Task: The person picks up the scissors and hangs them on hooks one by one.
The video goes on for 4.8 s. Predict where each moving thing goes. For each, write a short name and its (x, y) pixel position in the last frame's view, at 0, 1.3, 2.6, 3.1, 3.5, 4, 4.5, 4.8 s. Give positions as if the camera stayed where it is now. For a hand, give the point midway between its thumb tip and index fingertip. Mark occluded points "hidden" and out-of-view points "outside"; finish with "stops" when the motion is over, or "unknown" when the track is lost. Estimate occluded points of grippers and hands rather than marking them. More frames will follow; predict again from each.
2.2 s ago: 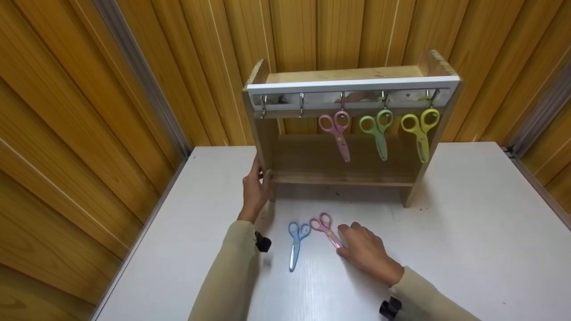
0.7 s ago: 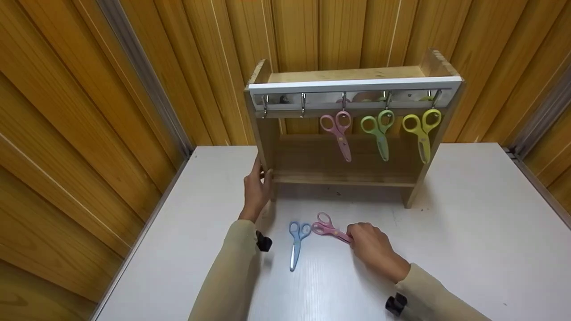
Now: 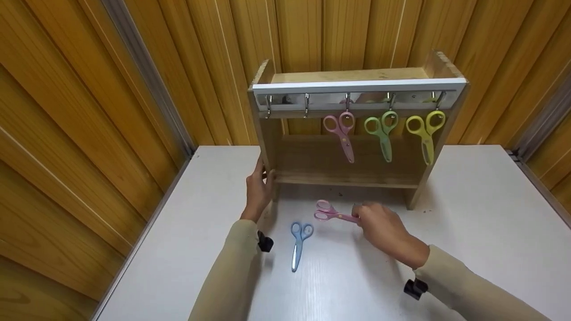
pink scissors: (335, 214) (309, 151) (301, 133) stops
right hand: (361, 227) (328, 170) (309, 158) (311, 158) (314, 159) stops

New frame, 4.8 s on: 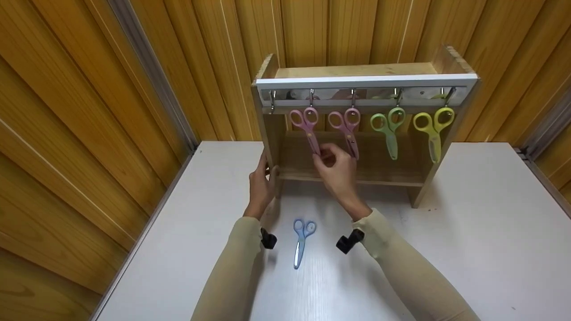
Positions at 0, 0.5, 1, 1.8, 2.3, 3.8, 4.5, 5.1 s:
blue scissors: (302, 241) (302, 241) (302, 241) (301, 242) (306, 241) (318, 232) stops
right hand: (319, 156) (321, 166) (317, 205) (300, 243) (306, 246) (339, 246) stops

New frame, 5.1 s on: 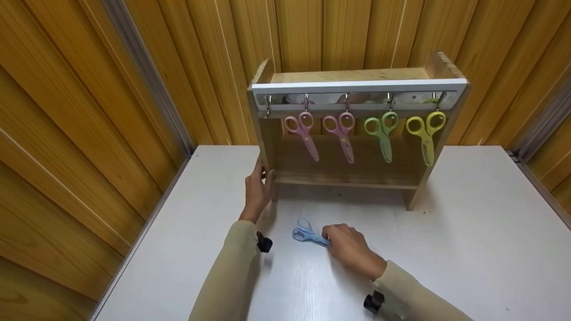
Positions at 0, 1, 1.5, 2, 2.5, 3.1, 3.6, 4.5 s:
blue scissors: (312, 236) (307, 199) (293, 173) (275, 152) (267, 138) stops
right hand: (335, 247) (328, 209) (312, 183) (293, 167) (280, 156) (278, 156) (280, 156) (281, 165)

